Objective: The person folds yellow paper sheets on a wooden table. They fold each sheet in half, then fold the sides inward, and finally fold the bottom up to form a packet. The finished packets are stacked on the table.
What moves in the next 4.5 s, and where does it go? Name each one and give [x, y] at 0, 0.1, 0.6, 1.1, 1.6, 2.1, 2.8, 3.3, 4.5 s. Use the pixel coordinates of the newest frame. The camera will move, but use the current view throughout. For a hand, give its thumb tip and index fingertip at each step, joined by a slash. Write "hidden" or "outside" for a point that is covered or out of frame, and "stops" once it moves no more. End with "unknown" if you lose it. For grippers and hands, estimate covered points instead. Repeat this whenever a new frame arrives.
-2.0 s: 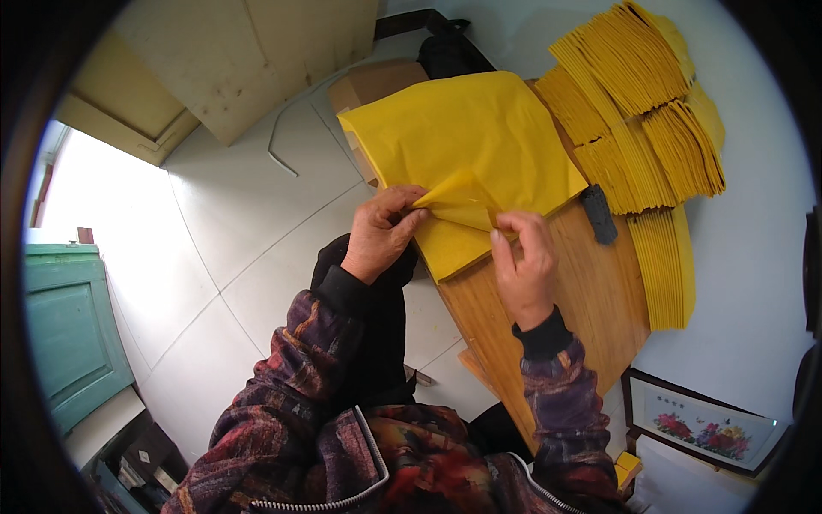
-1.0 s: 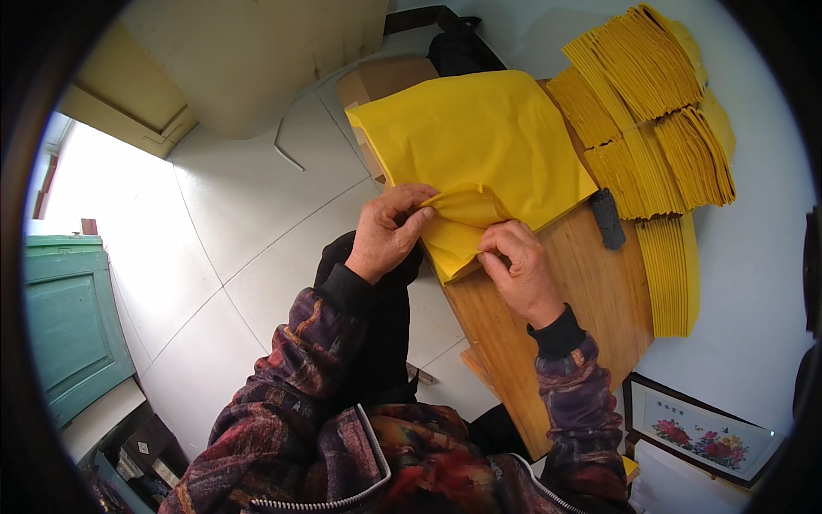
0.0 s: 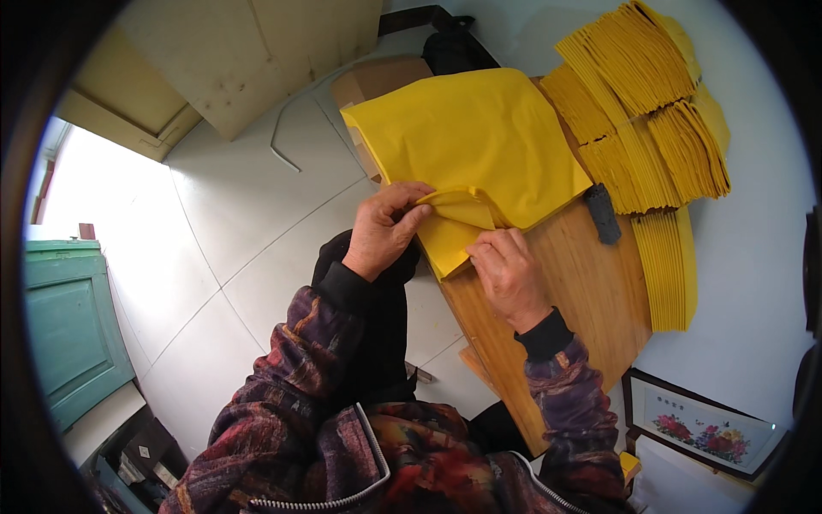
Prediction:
left hand: [426, 209]/[429, 195] [427, 211]/[428, 199] [411, 221]/[427, 209] [425, 210]/[428, 197] [425, 211]/[428, 199] [426, 212]/[428, 202] [425, 209]/[427, 200] [427, 214]/[430, 196] [428, 207]/[428, 200]
right hand: [478, 259]/[474, 249] [478, 256]/[480, 252] [485, 250]/[489, 245] [489, 264]/[488, 249] [474, 264]/[468, 248] [478, 256]/[477, 251] [479, 247]/[486, 246] [494, 227]/[500, 223] [476, 251]/[477, 245]

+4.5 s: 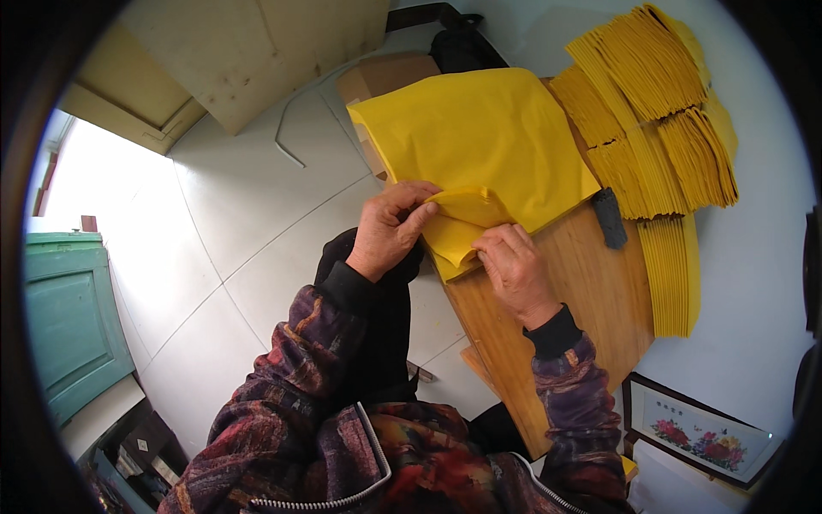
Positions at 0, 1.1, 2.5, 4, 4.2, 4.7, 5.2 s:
bunch of yellow paper sheets: [474, 143] [488, 145] [471, 144] [469, 139] [471, 138] [475, 140] [500, 151]
left hand: [435, 207]/[434, 200] [421, 206]/[428, 202] [435, 209]/[436, 202] [443, 229]/[437, 204] [433, 222]/[433, 204] [432, 217]/[435, 201] [417, 207]/[383, 142]
right hand: [481, 253]/[483, 247] [597, 240]/[613, 228] [488, 254]/[486, 248] [488, 217]/[496, 220] [490, 213]/[506, 194] [484, 226]/[484, 212] [519, 237]/[518, 230]

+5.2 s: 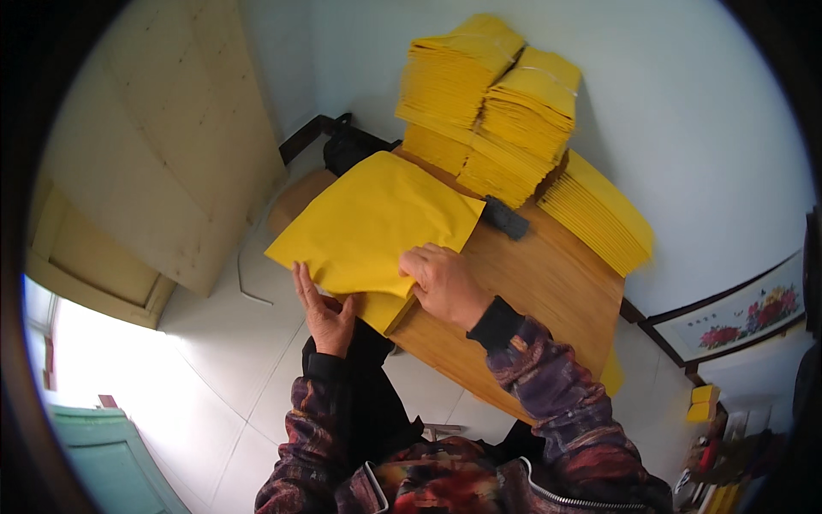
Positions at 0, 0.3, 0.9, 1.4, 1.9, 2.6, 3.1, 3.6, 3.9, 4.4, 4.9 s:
bunch of yellow paper sheets: [376, 226] [431, 271] [530, 333] [534, 338] [531, 331] [522, 330] [531, 329] [531, 330] [534, 334] stops
left hand: [350, 295]/[303, 262] [342, 285]/[304, 260] [466, 406]/[490, 369] [463, 391]/[498, 368] [460, 391]/[497, 366] [459, 391]/[496, 367] [466, 388]/[500, 366] [467, 385]/[502, 365] [468, 394]/[499, 371] [464, 388]/[480, 376] [481, 394]/[485, 376]
right hand: [416, 277]/[410, 273] [505, 364]/[499, 361] [567, 406]/[564, 404] [576, 417]/[572, 414] [508, 383]/[509, 369] [546, 325]/[563, 303] [515, 375]/[528, 344] [516, 404]/[531, 373] [528, 420]/[542, 398] [530, 420]/[533, 415] [539, 406]/[534, 401]

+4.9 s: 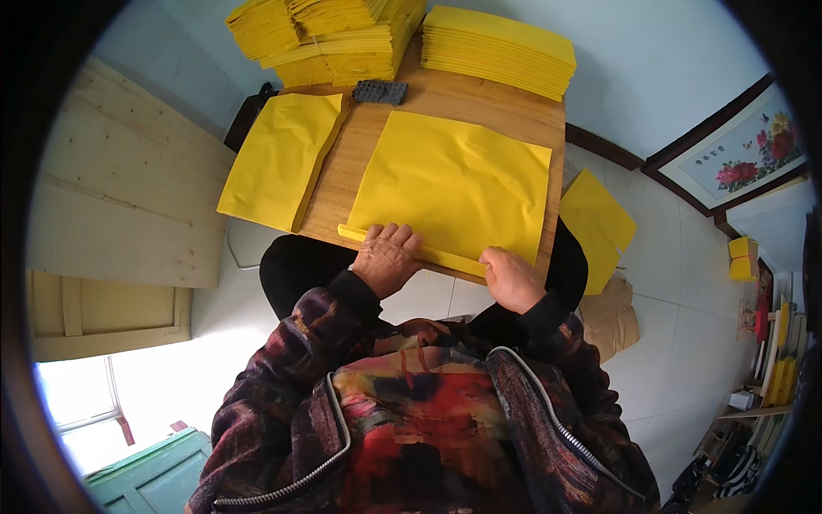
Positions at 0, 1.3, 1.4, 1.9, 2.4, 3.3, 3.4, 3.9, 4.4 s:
bunch of yellow paper sheets: [453, 190] [444, 196] [447, 198] [446, 204] [441, 208] [439, 222] [440, 223] [441, 230] [446, 239]
left hand: [418, 266]/[414, 245] [432, 271]/[417, 250] [431, 271]/[417, 253] [424, 275]/[419, 255] [417, 273]/[413, 255] [418, 280]/[418, 265] [415, 279]/[416, 261] [419, 271]/[420, 252] [422, 260]/[421, 245]
right hand: [492, 265]/[486, 261] [456, 275]/[465, 254] [455, 273]/[466, 253] [460, 279]/[469, 261] [465, 274]/[473, 253] [468, 277]/[477, 257] [468, 280]/[476, 260] stops

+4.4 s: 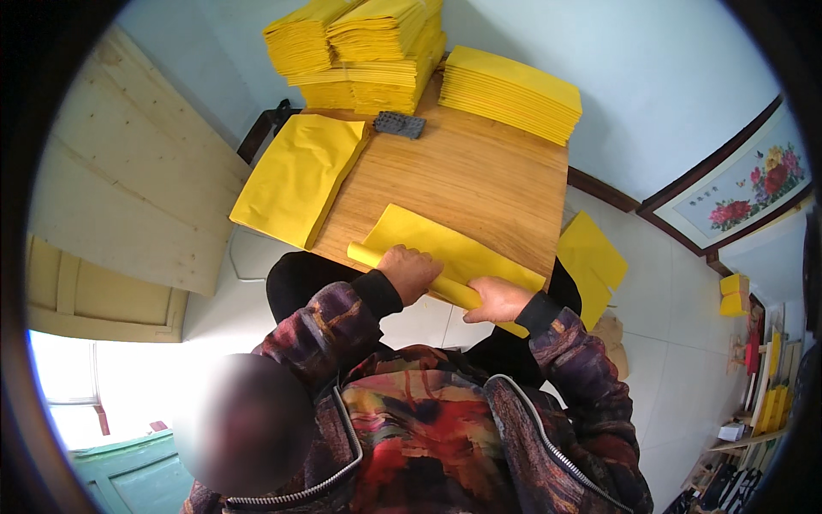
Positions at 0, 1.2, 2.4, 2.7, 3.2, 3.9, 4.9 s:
bunch of yellow paper sheets: [451, 270] [435, 272] [422, 280] [424, 281] [421, 280] [435, 262] [427, 270]
left hand: [426, 288]/[426, 274] [420, 278]/[420, 264] [395, 278]/[403, 267] [392, 289]/[404, 276] [358, 259]/[361, 248] [404, 290]/[424, 244] [406, 259]/[408, 257]
right hand: [469, 312]/[475, 297] [465, 313]/[475, 295] [457, 332]/[454, 315] [472, 313]/[482, 288] [473, 328]/[479, 305] [473, 315]/[476, 298] [464, 315]/[470, 296]

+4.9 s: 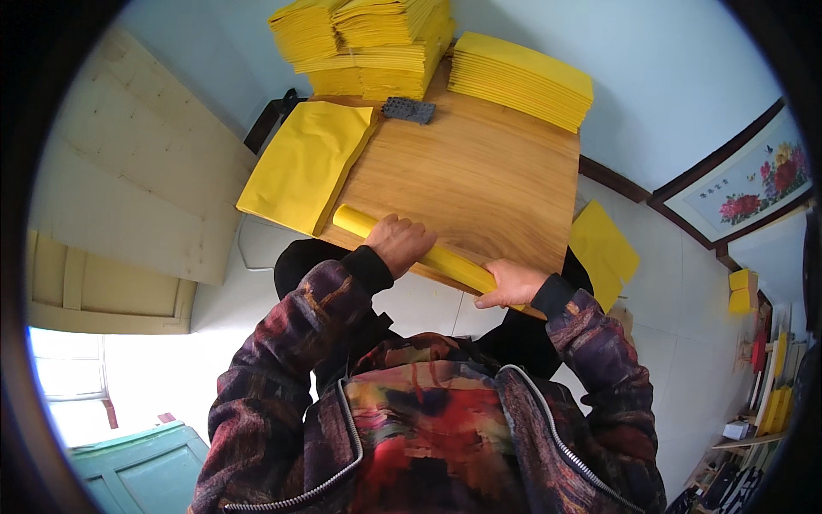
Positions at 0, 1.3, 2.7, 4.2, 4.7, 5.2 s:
bunch of yellow paper sheets: [438, 257] [447, 264] [468, 239] [477, 213] [479, 210] [480, 205]
left hand: [416, 245]/[418, 244] [426, 258]/[433, 249] [442, 252]/[472, 227] [454, 302]/[479, 270] stops
right hand: [475, 303]/[481, 283] [482, 275]/[485, 274] [505, 225]/[503, 225] [521, 154]/[520, 156] [513, 146]/[512, 147] [520, 142]/[517, 140]

